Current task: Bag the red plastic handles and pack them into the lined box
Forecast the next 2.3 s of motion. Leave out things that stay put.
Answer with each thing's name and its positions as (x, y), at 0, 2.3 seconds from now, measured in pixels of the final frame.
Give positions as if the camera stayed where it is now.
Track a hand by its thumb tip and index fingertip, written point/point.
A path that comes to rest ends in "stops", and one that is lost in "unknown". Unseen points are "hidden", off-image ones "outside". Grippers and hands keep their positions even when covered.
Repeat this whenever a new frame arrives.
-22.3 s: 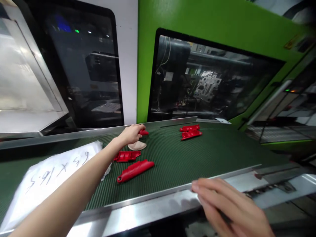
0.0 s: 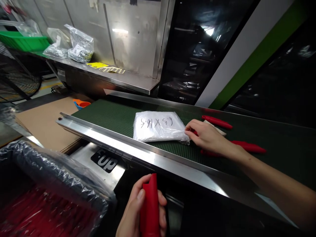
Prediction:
red plastic handle shell: (150, 207) outside
left hand: (143, 187)/(150, 176) outside/(198, 235)

